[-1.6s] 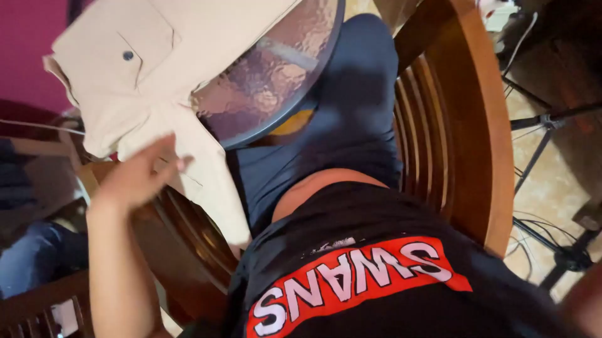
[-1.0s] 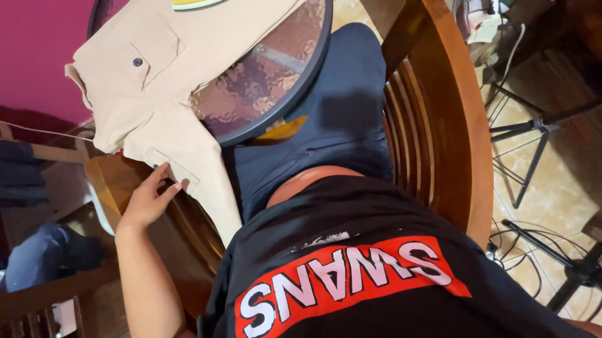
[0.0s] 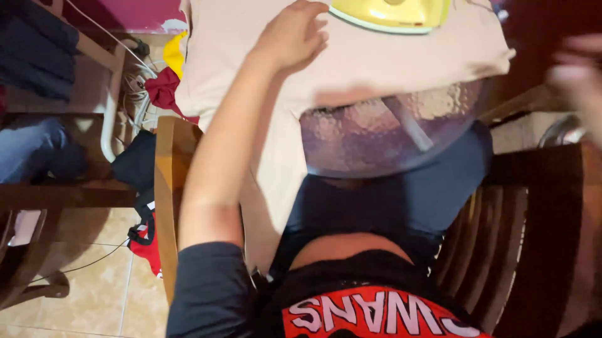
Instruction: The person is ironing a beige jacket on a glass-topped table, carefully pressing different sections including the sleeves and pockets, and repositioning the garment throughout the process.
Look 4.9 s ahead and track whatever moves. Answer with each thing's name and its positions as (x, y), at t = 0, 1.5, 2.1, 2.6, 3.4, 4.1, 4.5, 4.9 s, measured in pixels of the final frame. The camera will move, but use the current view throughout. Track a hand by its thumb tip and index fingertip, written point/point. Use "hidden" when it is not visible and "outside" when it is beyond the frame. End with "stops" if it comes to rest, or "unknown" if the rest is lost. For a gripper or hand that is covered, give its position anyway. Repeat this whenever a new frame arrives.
yellow clothes iron: (390, 13) outside outside outside outside (394, 22) outside (401, 33)
left hand: (321, 34)/(326, 7) outside outside outside outside outside (285, 8)/outside (288, 7)/outside
right hand: (506, 59)/(523, 19) (342, 6)/outside (261, 8)/outside (221, 14)/outside outside (352, 55)/(354, 20) (330, 6)/(372, 18) (352, 56)/(367, 29)

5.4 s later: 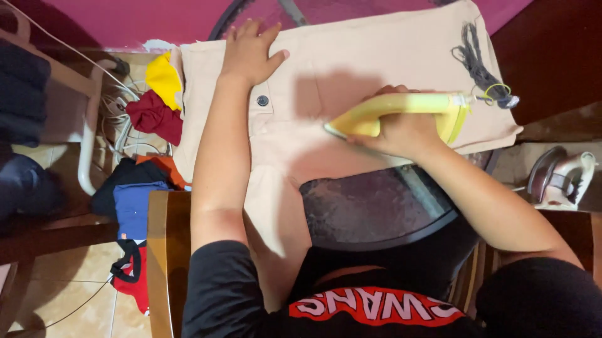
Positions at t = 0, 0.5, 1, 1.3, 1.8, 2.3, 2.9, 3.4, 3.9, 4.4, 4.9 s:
yellow clothes iron: (400, 117) (347, 136) (470, 70) (460, 17) (467, 83) (472, 14) (481, 50) (481, 10) (438, 99) (418, 77) (398, 52)
left hand: (285, 51)/(278, 22) (289, 44)/(282, 23) (288, 45)/(282, 23) (282, 38)/(273, 19) (284, 42)/(277, 16) (318, 68)/(321, 37) (317, 62)/(313, 27) (309, 58)/(306, 24) (308, 57)/(307, 25) (305, 54)/(304, 22) (291, 47)/(285, 18)
right hand: (350, 139)/(369, 100) (303, 168)/(313, 125) (413, 87)/(427, 56) (403, 30)/(435, 12) (418, 111)/(417, 72) outside/(453, 2) (432, 24)/(462, 48) outside/(461, 5) (411, 54)/(434, 57) (369, 97)/(385, 83) (354, 63)/(380, 60)

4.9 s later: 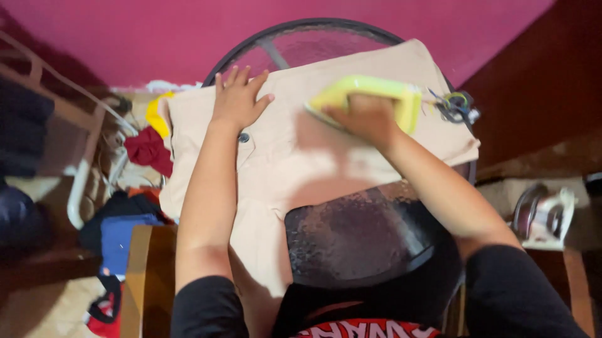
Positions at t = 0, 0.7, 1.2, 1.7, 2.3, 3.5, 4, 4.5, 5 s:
yellow clothes iron: (367, 103) (328, 87) (358, 142) (360, 77) (383, 125) (357, 107) (351, 109) (348, 104) (340, 106)
left hand: (273, 97)/(268, 73) (264, 94)/(259, 71) (265, 95)/(265, 72) (264, 95)/(263, 71) (269, 97)/(266, 72) (260, 98)/(256, 75) (257, 100)/(254, 75) (258, 100)/(254, 75) (398, 182)/(394, 106)
right hand: (327, 112)/(352, 109) (285, 89)/(313, 88) (326, 155)/(324, 133) (317, 82)/(349, 85) (348, 144)/(348, 118) (321, 99)/(343, 82) (316, 96)/(334, 92) (313, 85)/(338, 81) (305, 86)/(336, 90)

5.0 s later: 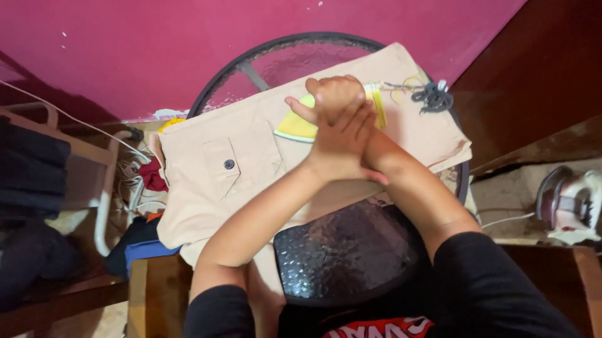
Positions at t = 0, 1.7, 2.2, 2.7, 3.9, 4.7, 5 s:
yellow clothes iron: (327, 115) (328, 110) (326, 103) (328, 106) (363, 145) (401, 129) (403, 122)
left hand: (388, 188)/(375, 111) outside unknown
right hand: (289, 100)/(321, 99) (293, 89)/(320, 89) (296, 82)/(319, 79) (295, 84)/(321, 79) (338, 166)/(356, 145) (374, 113)/(392, 95) (380, 101)/(397, 88)

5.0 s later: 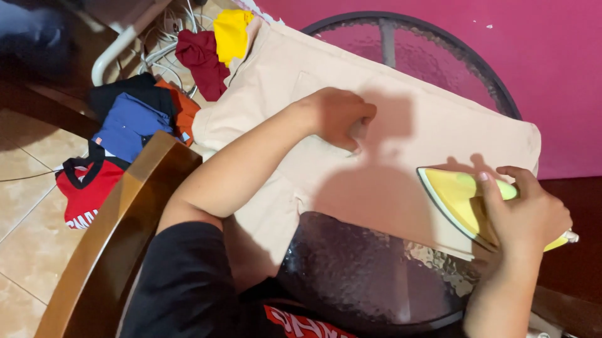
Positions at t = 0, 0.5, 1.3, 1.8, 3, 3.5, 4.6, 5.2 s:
yellow clothes iron: (484, 207) (485, 200) (415, 146) (419, 134) (396, 127) (365, 97) (388, 143) (375, 135)
left hand: (355, 152)/(360, 126) (355, 166)/(373, 93) (343, 90)/(342, 51) (320, 107)/(327, 84) (313, 81)/(312, 78) (312, 78)/(313, 51) (316, 108)/(319, 81) (289, 127)/(282, 125)
right hand: (485, 174)/(505, 174) (472, 172)/(497, 173) (384, 138)/(413, 134) (385, 116)/(420, 107) (361, 102)/(394, 94) (327, 78)/(364, 72) (358, 135)/(384, 119) (338, 136)/(361, 111)

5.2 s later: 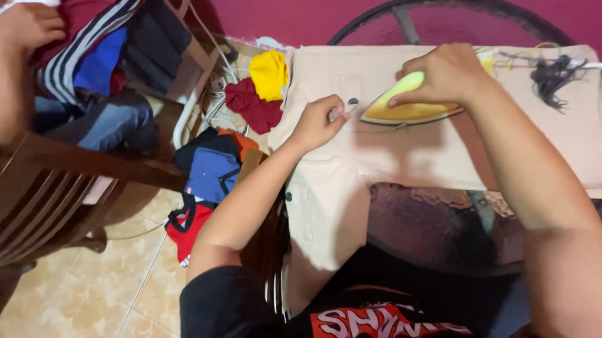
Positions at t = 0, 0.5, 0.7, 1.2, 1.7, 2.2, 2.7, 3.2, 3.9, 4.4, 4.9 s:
yellow clothes iron: (421, 96) (403, 98) (406, 100) (406, 112) (411, 115) (422, 89) (415, 83) (400, 83) (401, 110) (399, 113) (514, 126)
left hand: (345, 115)/(339, 115) (342, 112)/(338, 111) (340, 111)/(341, 105) (342, 112)/(341, 100) (341, 113)/(331, 95) (376, 152)/(365, 136) (385, 169)/(369, 141) (390, 167)/(369, 147) (333, 109)/(329, 104) (333, 110)/(336, 97) (361, 124)/(352, 93)
right hand: (389, 106)/(402, 82) (378, 109)/(390, 89) (370, 108)/(387, 87) (368, 105)/(390, 88) (373, 107)/(397, 89) (387, 82)/(410, 66) (379, 74)/(406, 60) (366, 72)/(395, 58) (362, 100)/(387, 86) (363, 111)/(383, 92) (474, 116)/(506, 101)

